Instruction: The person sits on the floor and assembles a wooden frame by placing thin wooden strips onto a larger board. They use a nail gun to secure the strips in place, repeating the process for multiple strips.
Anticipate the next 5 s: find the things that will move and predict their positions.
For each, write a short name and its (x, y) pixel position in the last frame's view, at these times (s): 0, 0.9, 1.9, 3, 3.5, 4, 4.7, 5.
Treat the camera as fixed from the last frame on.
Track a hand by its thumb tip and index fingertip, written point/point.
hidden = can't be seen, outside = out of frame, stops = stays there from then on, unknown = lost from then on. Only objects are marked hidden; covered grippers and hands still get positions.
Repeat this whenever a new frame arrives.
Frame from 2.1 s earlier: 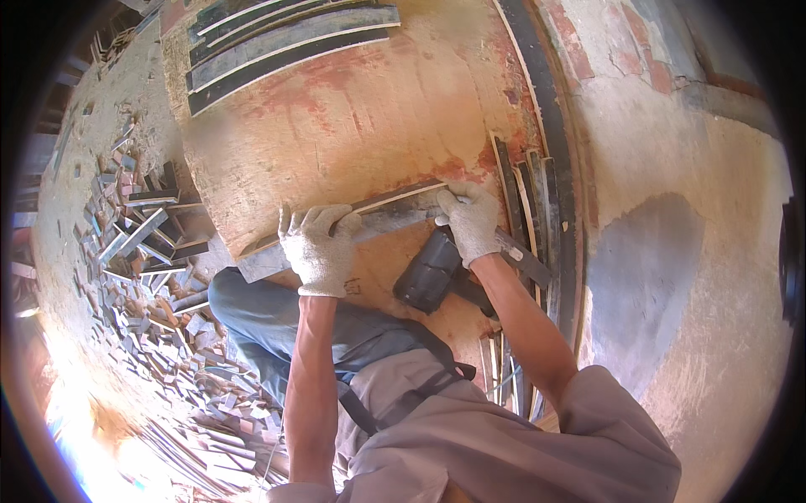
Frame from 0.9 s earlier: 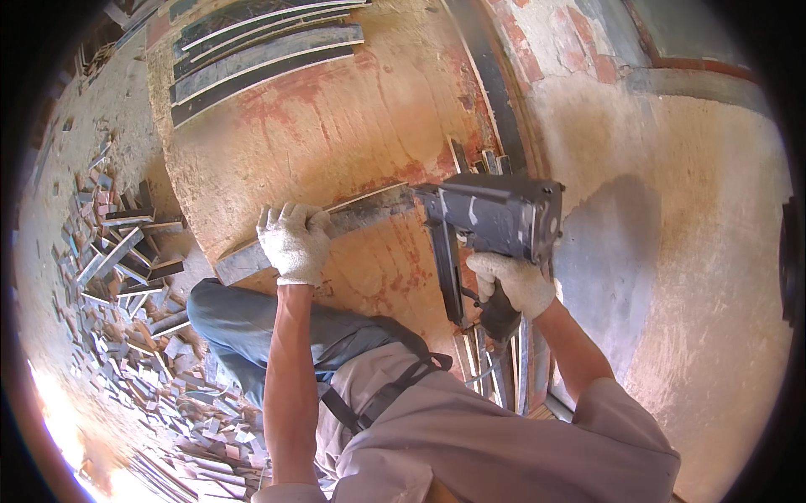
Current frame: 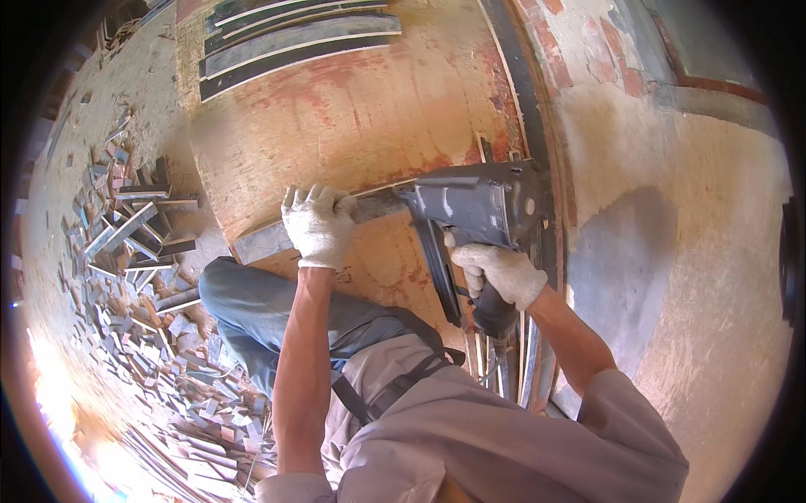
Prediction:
L-shaped pair of plywood strips: (334, 218) (341, 210) (358, 223) stops
black pneumatic nail gun: (476, 226) (501, 220) (423, 198) (378, 427) (370, 484) (399, 474) (405, 458) (405, 457)
left hand: (343, 197)/(341, 202) (348, 202)/(341, 203) (370, 218)/(367, 215) (283, 435)/(293, 431) (298, 500)/(304, 502) (354, 489)/(359, 489) (369, 498)/(373, 500) outside
right hand: (456, 252)/(454, 258) (486, 251)/(472, 238) (431, 221)/(443, 238) (377, 416)/(370, 425) (373, 465)/(367, 471) (400, 457)/(394, 455) (430, 473)/(436, 470) (432, 472)/(443, 466)

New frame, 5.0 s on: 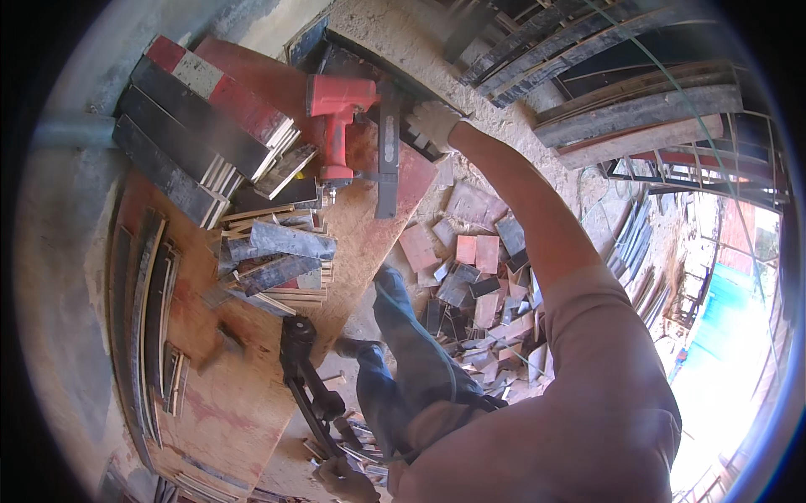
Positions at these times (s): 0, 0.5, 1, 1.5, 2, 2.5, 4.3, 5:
black pneumatic nail gun: (309, 371) (311, 374) (310, 374) (277, 393) (257, 479) (221, 490) (222, 476) (223, 460)
bunch of nail strips: (421, 138) (421, 141) (421, 140) (356, 302) (259, 481) (199, 471) (182, 441) (182, 441)
left hand: (340, 462)/(336, 464) (340, 464)/(338, 464) (336, 465)/(333, 465) (301, 444)/(297, 445) (270, 485)/(267, 485) (250, 494)/(246, 495) (234, 479)/(237, 471) (236, 465)/(239, 465)
right hand: (434, 141)/(413, 121) (435, 132)/(427, 126) (441, 132)/(436, 126) (396, 233)/(386, 252) (269, 423)/(272, 422) (194, 443)/(193, 441) (230, 477)/(231, 472) (221, 475)/(223, 468)

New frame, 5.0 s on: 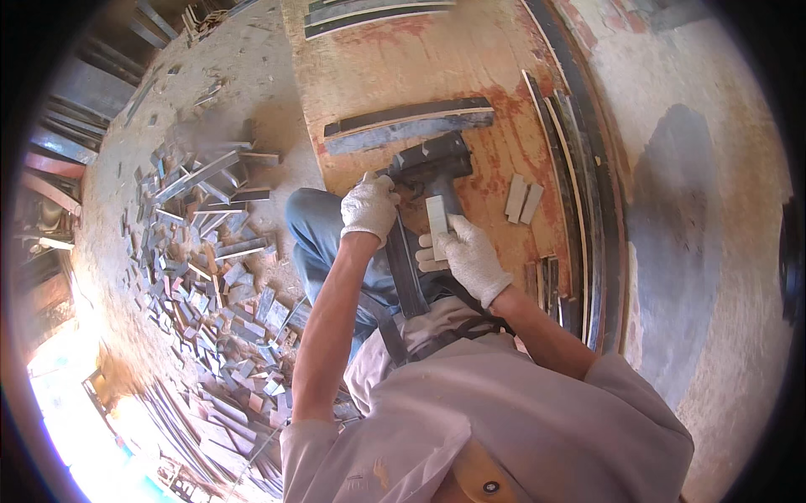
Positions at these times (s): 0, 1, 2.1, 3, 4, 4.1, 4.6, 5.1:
L-shaped pair of plywood strips: (408, 123) (408, 123) (408, 123) (408, 123) (408, 123) (408, 123) (406, 122) (431, 114)
black pneumatic nail gun: (422, 182) (416, 190) (419, 186) (418, 189) (419, 185) (421, 184) (556, 114) (560, 187)
silver nail strip: (437, 224) (398, 251) (383, 204) (383, 204) (384, 206) (383, 202) (491, 90) hidden
silver nail strip: (431, 259) hidden (421, 245) (410, 258) (398, 249) (397, 246) (483, 151) hidden
left hand: (395, 195)/(388, 189) (416, 316)/(417, 310) (394, 248)/(395, 250) (418, 313)/(414, 319) (413, 296)/(403, 285) (412, 295)/(399, 278) (339, 138)/(337, 157) (365, 126)/(368, 130)
right hand: (439, 229)/(433, 218) (422, 266)/(416, 243) (428, 266)/(430, 239) (416, 278)/(422, 259) (435, 184)/(430, 198) (429, 183)/(427, 196) (538, 135)/(529, 125) (541, 210)/(546, 215)

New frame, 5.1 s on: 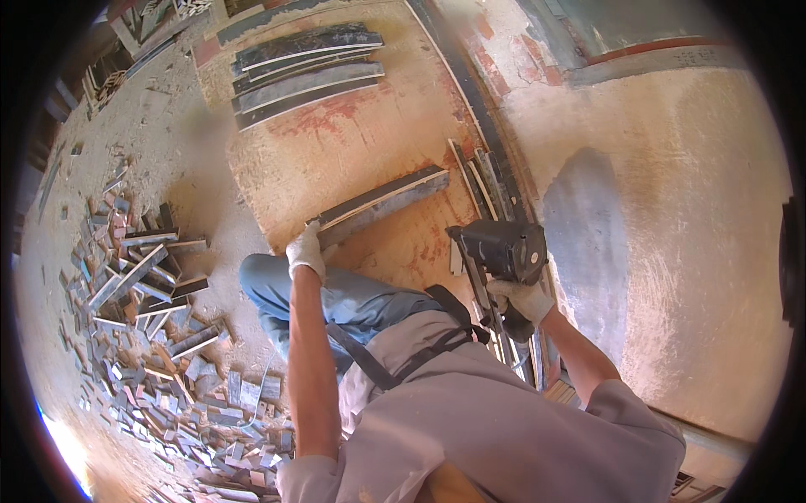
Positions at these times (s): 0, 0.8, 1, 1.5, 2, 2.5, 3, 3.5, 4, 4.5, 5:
L-shaped pair of plywood strips: (378, 204) (373, 209) (370, 210) (387, 210) (392, 209) (394, 205) (398, 200) stops
black pneumatic nail gun: (501, 260) (477, 206) (476, 206) (471, 213) (467, 219) (453, 227) (448, 229) (442, 231) (436, 233) (428, 239) (435, 239)
left hand: (315, 221)/(315, 222) (312, 248)/(309, 243) (301, 245)/(303, 244) (319, 238)/(322, 241) (327, 236)/(331, 238) (331, 236)/(337, 238) (335, 234)/(341, 235) (338, 231)/(344, 231) (339, 233)/(345, 233) stops
right hand: (490, 281)/(494, 283) (467, 227)/(476, 240) (466, 230)/(472, 242) (463, 239)/(461, 237) (458, 243)/(456, 236) (447, 254)/(443, 250) (443, 255)/(439, 253) (439, 259)/(433, 253) (436, 266)/(425, 253) (430, 270)/(425, 260) (440, 273)/(427, 260)

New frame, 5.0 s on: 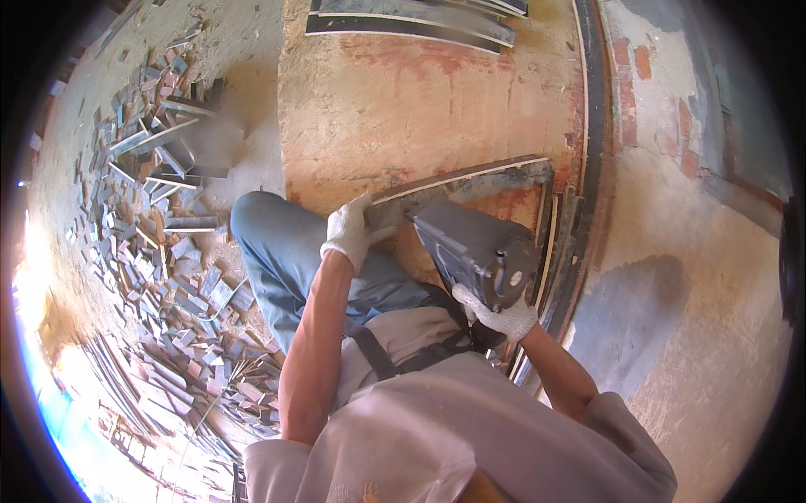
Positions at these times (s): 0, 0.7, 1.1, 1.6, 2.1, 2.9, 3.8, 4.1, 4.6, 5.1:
L-shaped pair of plywood strips: (456, 187) (455, 188) (455, 191) (442, 190) (420, 213) (383, 218) (339, 286) (348, 310) (334, 340) (273, 320)
black pneumatic nail gun: (475, 258) (538, 252) (526, 251) (544, 275) (551, 268) (523, 253) stops
left hand: (367, 197)/(376, 198) (370, 187)/(369, 187) (370, 187)/(367, 187) (365, 197)/(360, 188) (350, 237)/(348, 218) (331, 248)/(317, 228) (274, 277)/(228, 225) (339, 375)/(224, 313) (348, 459)/(262, 318) (179, 370)/(201, 251)
right hand: (459, 300)/(454, 276) (514, 272)/(515, 266) (505, 273)/(508, 263) (512, 303)/(520, 286) (535, 274)/(552, 272) (432, 222)/(453, 190) (387, 299)/(398, 283) (405, 299)/(402, 289) (372, 299)/(337, 295) (350, 334)/(357, 299)

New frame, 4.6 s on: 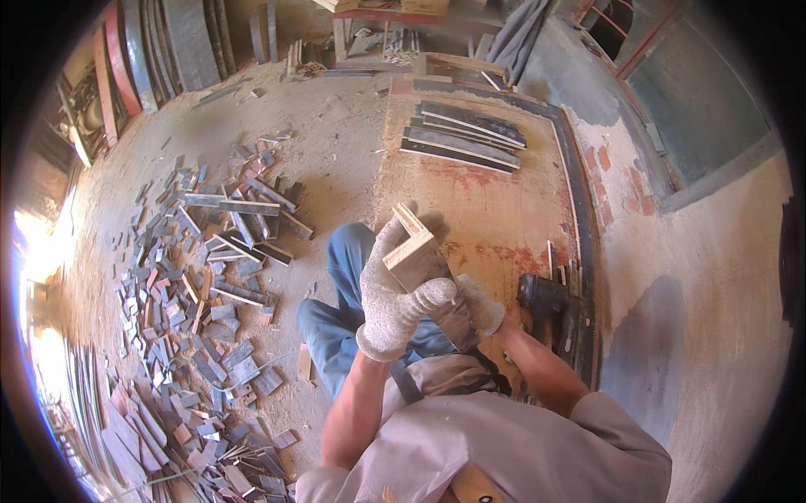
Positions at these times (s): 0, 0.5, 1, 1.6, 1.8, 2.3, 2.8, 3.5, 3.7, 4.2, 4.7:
L-shaped pair of plywood strips: (431, 270) (377, 272) (364, 279) (396, 256) (394, 258) (378, 264) (363, 252) (364, 238) (366, 238) (373, 236) (337, 254)
left hand: (455, 293)/(409, 211) (298, 256)/(346, 210) (297, 246)/(330, 214) (397, 270)/(396, 252) (418, 277)/(402, 275) (375, 267)/(379, 266) (371, 265)/(370, 262) (384, 261)/(376, 254) (384, 263)/(375, 254) (363, 277)/(360, 263) (320, 233)/(326, 237)
right hand: (450, 269)/(417, 287) (418, 331)/(438, 275) (417, 335)/(416, 297) (419, 278)/(408, 263) (418, 266)/(410, 256) (437, 290)/(431, 292) stops

